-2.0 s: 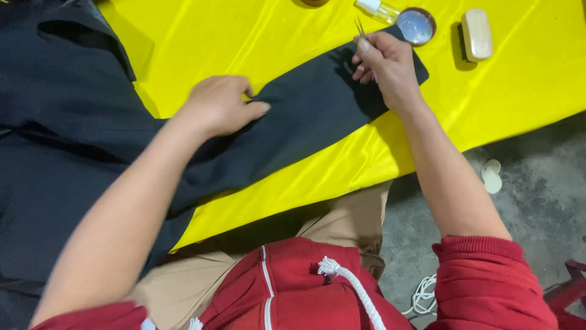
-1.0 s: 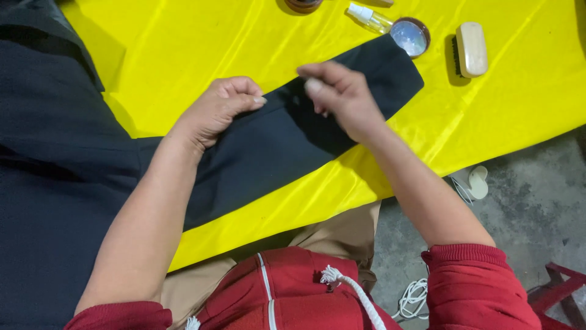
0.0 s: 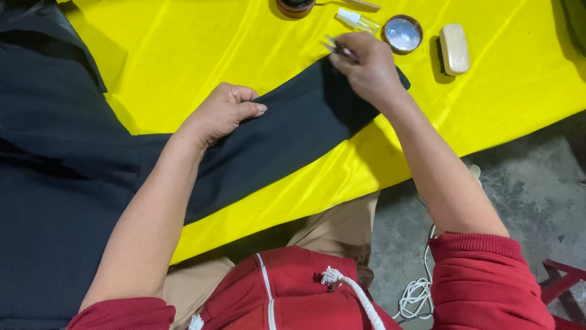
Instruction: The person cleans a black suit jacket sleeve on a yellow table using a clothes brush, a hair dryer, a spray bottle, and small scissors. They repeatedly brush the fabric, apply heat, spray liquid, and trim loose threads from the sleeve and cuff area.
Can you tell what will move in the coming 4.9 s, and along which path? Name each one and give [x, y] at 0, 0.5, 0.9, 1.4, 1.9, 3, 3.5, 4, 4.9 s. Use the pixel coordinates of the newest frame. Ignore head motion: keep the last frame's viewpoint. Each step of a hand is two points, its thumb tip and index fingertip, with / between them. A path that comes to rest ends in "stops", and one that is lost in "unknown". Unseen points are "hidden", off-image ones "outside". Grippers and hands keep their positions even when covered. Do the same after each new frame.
black suit jacket: [105, 172] [109, 170] [103, 173] [91, 186] [89, 185] [107, 166] [100, 164] [104, 180] [104, 180]
small pink thread scissors: [342, 50] [313, 51] stops
thin long-handled wooden brush: [346, 2] [346, 2] [346, 2] [346, 2] [346, 2] [346, 2] [346, 2] outside [220, 139]
left hand: [266, 103]/[261, 119] [261, 108]/[266, 112] [271, 109]/[277, 80] [236, 217]/[212, 159] [217, 212]/[198, 160] [217, 218]/[196, 163] [200, 211]/[197, 171] [204, 210]/[205, 174] [206, 205]/[209, 173]
right hand: [330, 59]/[332, 48] [279, 137]/[274, 97] [350, 93]/[364, 63] [353, 94]/[366, 62] [256, 147]/[239, 116] [317, 127]/[324, 89] [356, 80]/[385, 77] outside [197, 133]/[171, 139]

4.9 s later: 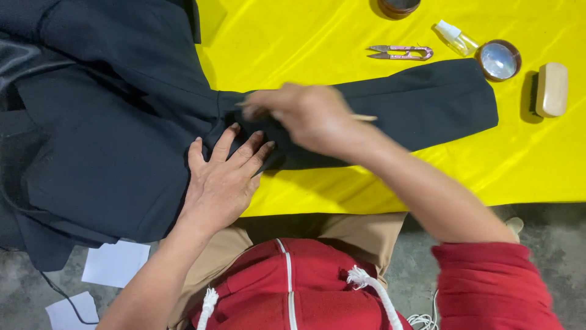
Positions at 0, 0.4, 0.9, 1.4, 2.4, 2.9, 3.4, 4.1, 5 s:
black suit jacket: [160, 133] [160, 133] [160, 133] [160, 133] [160, 133] [160, 133] [160, 133] [160, 133] [134, 111]
thin long-handled wooden brush: [307, 113] [361, 102] [446, 114] [478, 120] [507, 121] [506, 41] outside [435, 2] [435, 2]
left hand: [259, 174]/[270, 145] [260, 178]/[271, 154] [274, 185]/[271, 154] [317, 179]/[321, 129] [317, 184]/[325, 131] [306, 201]/[325, 131] [306, 199]/[325, 129] [304, 202]/[324, 133] [270, 85]/[263, 99]
right hand: [276, 103]/[251, 102] [328, 100]/[297, 89] [423, 104]/[389, 84] [461, 108]/[438, 78] [487, 104]/[462, 77] [480, 37]/[469, 18] [399, 46]/[396, 2] [422, 106]/[439, 83] [401, 60]/[399, 41]

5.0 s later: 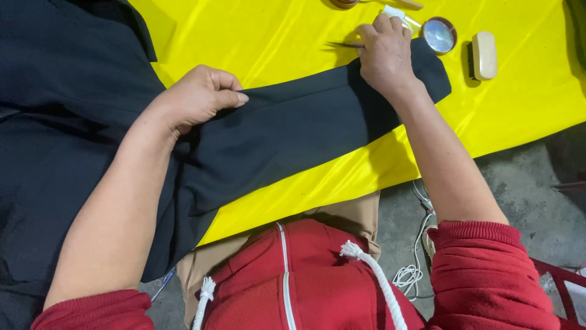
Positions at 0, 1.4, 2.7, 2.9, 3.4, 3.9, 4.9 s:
black suit jacket: [105, 147] [96, 145] [123, 134] [126, 134] [121, 137] [123, 134] [138, 135]
small pink thread scissors: [355, 46] [282, 113] [305, 98] [303, 100] [319, 102] [349, 74] [329, 90]
left hand: [248, 94]/[245, 109] [239, 98]/[241, 98] [281, 82]/[280, 88] [279, 82]/[279, 89] [274, 84]/[276, 89] [280, 78]/[283, 94] [312, 68]/[315, 81]
right hand: [361, 46]/[355, 29] [284, 104]/[270, 109] [305, 98]/[297, 80] [303, 99]/[295, 84] [323, 81]/[305, 88] [346, 56]/[335, 57] [328, 89]/[327, 79]

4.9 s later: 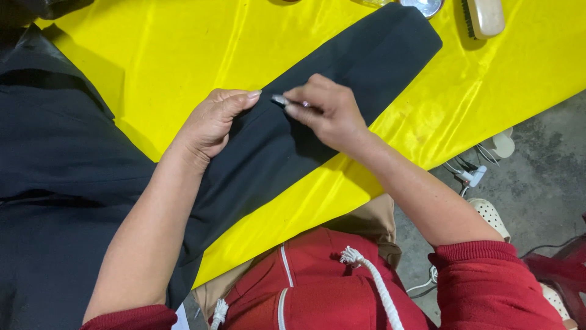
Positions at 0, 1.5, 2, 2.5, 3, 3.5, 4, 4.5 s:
black suit jacket: [114, 192] [121, 205] [125, 202] [128, 197] [142, 200] [137, 202] [145, 208] [172, 208]
small pink thread scissors: [293, 102] [314, 95] [311, 92] [341, 66] [341, 73] [344, 89] [412, 24] [444, 36]
left hand: [261, 89]/[268, 101] [279, 83]/[289, 89] [277, 84]/[287, 89] [284, 86]/[292, 94] [316, 55]/[316, 64] [311, 59]/[319, 71] [325, 76]/[330, 74] [384, 29]/[361, 50]
right hand: [285, 106]/[282, 95] [308, 97]/[303, 82] [309, 93]/[306, 79] [338, 65]/[337, 51] [333, 79]/[331, 66] [339, 66]/[324, 68] [386, 23]/[415, 21] [417, 28]/[434, 32]

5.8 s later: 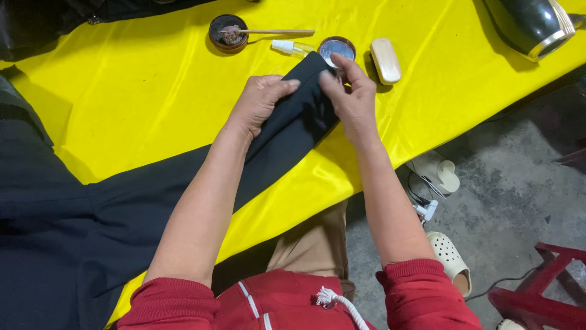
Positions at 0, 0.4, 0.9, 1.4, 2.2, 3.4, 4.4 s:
black suit jacket: [82, 220] [84, 220] [61, 228] [61, 228] [58, 211] [12, 272] outside
small pink thread scissors: [341, 78] [376, 61] [364, 75] [314, 137] [203, 275] [349, 118] hidden
left hand: [296, 79]/[291, 96] [299, 83]/[293, 100] [261, 67]/[258, 44] [150, 271]/[122, 198] [49, 189]/[46, 186] [110, 329]/[43, 280] outside
right hand: [321, 76]/[330, 55] [356, 57]/[360, 64] [359, 61]/[356, 64] [221, 273]/[193, 272] [181, 303]/[148, 288] [329, 120]/[342, 125] [352, 38]/[361, 39]

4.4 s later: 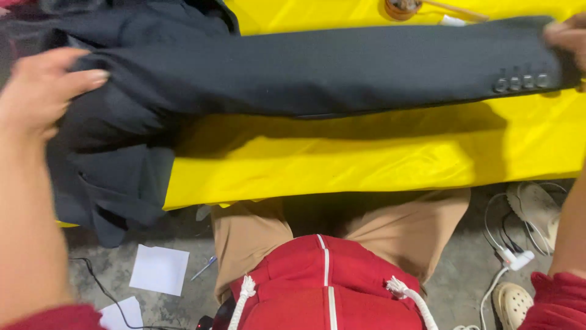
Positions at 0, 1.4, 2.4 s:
black suit jacket: [156, 92] [217, 99] [209, 110]
left hand: [105, 80]/[105, 60] [159, 108]/[162, 92] [383, 240]/[410, 204]
right hand: [542, 29]/[549, 34] [533, 71]/[545, 57] [502, 85]/[500, 71]

